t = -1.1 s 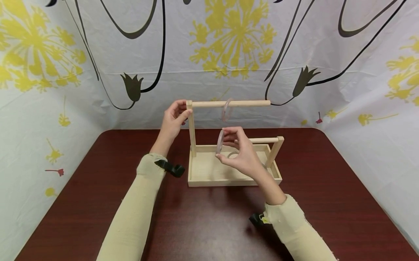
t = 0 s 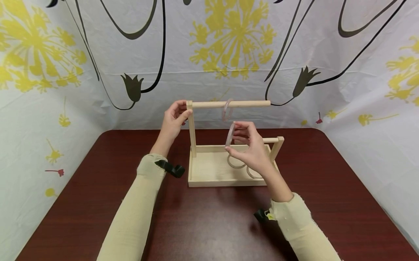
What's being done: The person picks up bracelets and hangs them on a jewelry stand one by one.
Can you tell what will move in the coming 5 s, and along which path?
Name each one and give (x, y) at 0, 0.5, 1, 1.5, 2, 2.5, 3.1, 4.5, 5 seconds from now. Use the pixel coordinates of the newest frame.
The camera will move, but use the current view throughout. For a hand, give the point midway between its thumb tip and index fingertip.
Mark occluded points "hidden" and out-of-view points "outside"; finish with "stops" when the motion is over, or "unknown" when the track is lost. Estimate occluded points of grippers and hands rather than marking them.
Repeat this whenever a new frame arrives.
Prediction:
pale pink translucent bangle: (230, 135) (235, 132) (241, 128) (250, 121) (263, 112) (267, 107) (262, 107) (250, 109) (249, 110)
right hand: (235, 136) (240, 133) (245, 129) (254, 120) (267, 111) (270, 105) (268, 105) (262, 108) (264, 109)

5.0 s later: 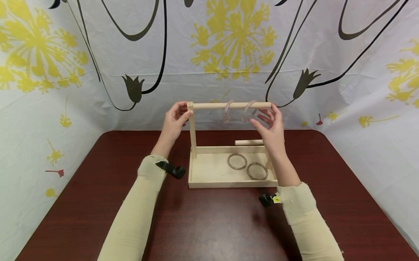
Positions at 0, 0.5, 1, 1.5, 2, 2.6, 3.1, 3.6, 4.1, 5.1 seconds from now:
right hand: (265, 111) (271, 114) (278, 120) (283, 126) (282, 133) (281, 141) (280, 145) stops

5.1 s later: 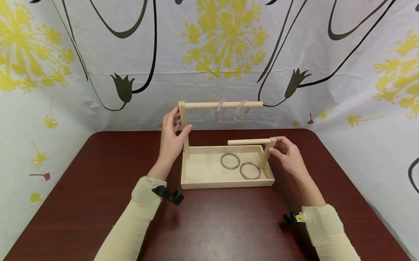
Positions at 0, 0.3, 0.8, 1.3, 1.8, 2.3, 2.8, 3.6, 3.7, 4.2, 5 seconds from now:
left hand: (189, 115) (190, 121) (202, 131) (216, 143) (228, 153) (233, 159) (232, 161) (230, 159) (230, 160) (227, 160) (224, 158)

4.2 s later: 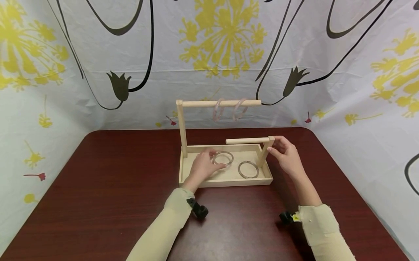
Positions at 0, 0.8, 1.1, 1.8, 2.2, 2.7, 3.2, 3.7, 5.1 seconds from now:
smoky gray translucent bangle: (223, 159) (221, 157) (219, 155) (216, 150) (216, 148) (216, 145) (218, 144) (221, 143) (232, 144)
left hand: (225, 159) (222, 157) (220, 155) (217, 151) (216, 150) (216, 147) (218, 146) (222, 146) (233, 147)

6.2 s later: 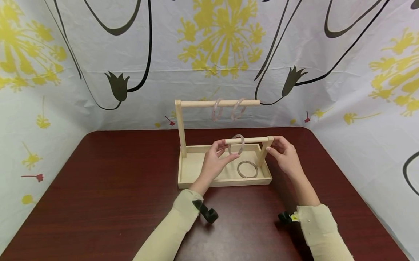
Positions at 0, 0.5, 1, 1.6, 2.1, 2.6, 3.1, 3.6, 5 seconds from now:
smoky gray translucent bangle: (247, 170) (247, 170) (247, 170) (247, 170) (247, 170) (247, 170) (247, 170) (248, 170) (224, 167)
left hand: (236, 148) (236, 149) (237, 150) (236, 152) (237, 155) (240, 163) (245, 167) (248, 169) (226, 165)

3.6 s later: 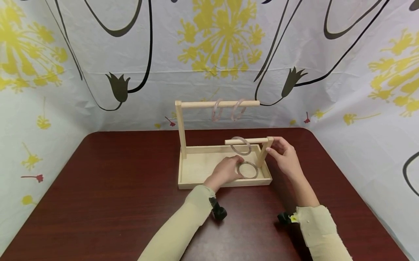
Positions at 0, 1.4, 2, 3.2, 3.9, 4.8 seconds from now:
smoky gray translucent bangle: (247, 170) (224, 167) (221, 162) (212, 147) (222, 146) (227, 147)
left hand: (248, 170) (226, 166) (224, 163) (213, 149) (224, 150) (230, 148)

